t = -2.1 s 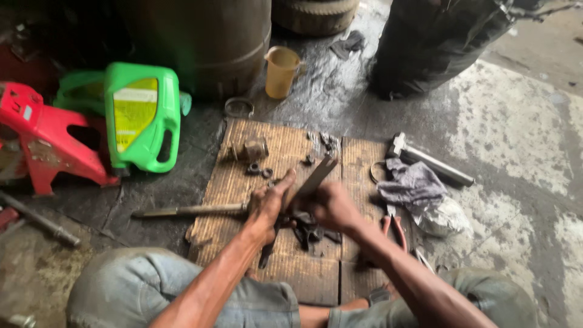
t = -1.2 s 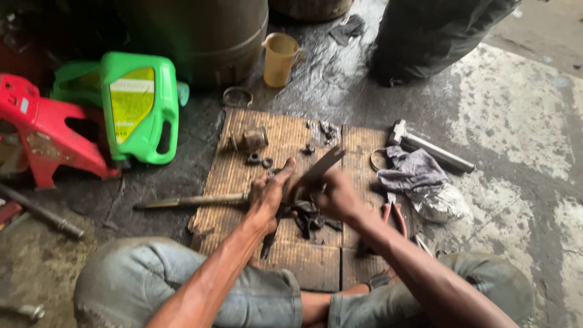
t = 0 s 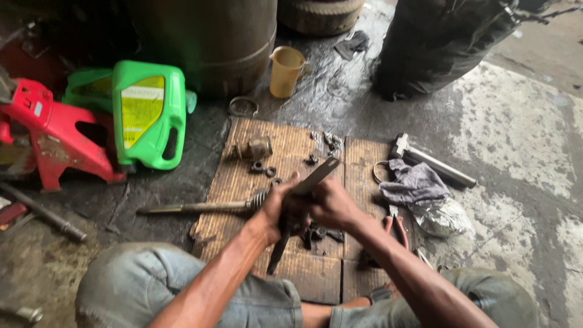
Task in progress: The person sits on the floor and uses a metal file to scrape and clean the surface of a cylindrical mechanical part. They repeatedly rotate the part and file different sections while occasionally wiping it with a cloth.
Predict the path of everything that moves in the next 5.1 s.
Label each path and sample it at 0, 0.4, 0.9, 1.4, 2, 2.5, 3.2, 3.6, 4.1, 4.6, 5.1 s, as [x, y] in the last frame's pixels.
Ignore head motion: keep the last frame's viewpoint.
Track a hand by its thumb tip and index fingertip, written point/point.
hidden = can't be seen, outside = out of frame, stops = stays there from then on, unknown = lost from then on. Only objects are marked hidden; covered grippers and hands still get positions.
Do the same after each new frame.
flat metal file: [315, 178] [326, 161] [357, 144] [348, 162] [325, 169] [317, 174] [350, 145] [312, 176] [351, 137] [330, 151] [294, 183]
cylindrical metal joint housing with splined shaft: [292, 215] [292, 207] [292, 204] [292, 204] [292, 208] [286, 210] [292, 209] [288, 212] [293, 205] [294, 202] [284, 217]
left hand: [295, 171]/[308, 196] [295, 171]/[303, 193] [287, 168]/[302, 197] [288, 168]/[300, 192] [297, 176]/[303, 189] [295, 171]/[300, 186] [297, 182]/[306, 194] [297, 173]/[307, 183] [294, 174]/[305, 194] [291, 174]/[302, 190] [293, 174]/[304, 187]
right hand: [309, 194]/[295, 188] [312, 194]/[300, 190] [334, 167]/[323, 167] [323, 176]/[322, 175] [306, 195]/[303, 193] [311, 193]/[305, 189] [313, 182]/[304, 176] [321, 197]/[307, 190] [320, 180]/[313, 182] [311, 186]/[303, 180] [304, 198]/[307, 201]

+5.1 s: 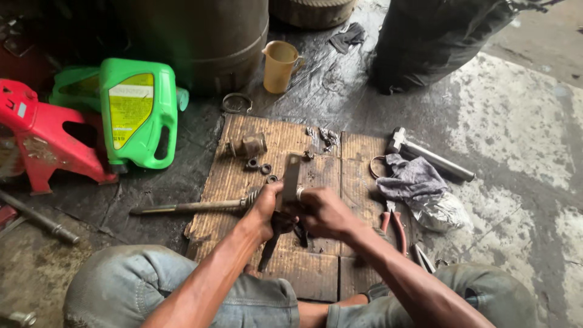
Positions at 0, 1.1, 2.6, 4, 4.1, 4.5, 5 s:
flat metal file: [291, 182] [300, 173] [303, 195] [344, 167] [342, 165] [312, 175] [313, 171]
cylindrical metal joint housing with splined shaft: [281, 217] [283, 211] [282, 219] [285, 205] [285, 204] [288, 210] [287, 210]
left hand: [289, 173]/[301, 186] [286, 164]/[298, 188] [290, 171]/[300, 197] [278, 169]/[299, 190] [280, 168]/[298, 192] [287, 171]/[296, 198] [290, 170]/[298, 190]
right hand: [301, 197]/[304, 200] [307, 194]/[300, 193] [306, 207]/[296, 206] [317, 187]/[320, 177] [315, 183]/[319, 179] [309, 186]/[303, 184] [308, 185]/[299, 183]

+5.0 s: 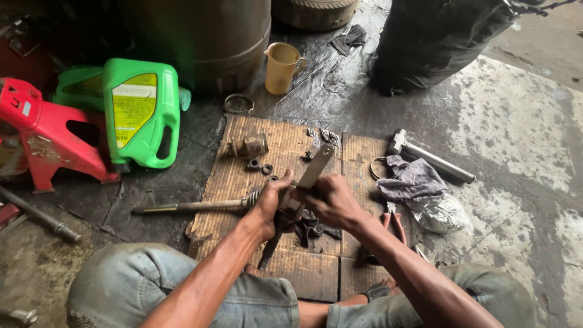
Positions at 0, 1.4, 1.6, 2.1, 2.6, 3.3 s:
flat metal file: [312, 171] [314, 166] [310, 180] [359, 150] [333, 148] [361, 167]
cylindrical metal joint housing with splined shaft: [287, 210] [292, 209] [288, 211] [291, 199] [291, 200] [285, 187]
left hand: [290, 170]/[298, 191] [295, 181]/[301, 196] [295, 175]/[300, 195] [282, 164]/[301, 183] [283, 168]/[300, 185] [263, 155]/[297, 170]
right hand: [308, 186]/[299, 183] [308, 184]/[303, 189] [304, 194]/[298, 193] [328, 166]/[323, 166] [313, 176]/[302, 175] [339, 166]/[332, 177]

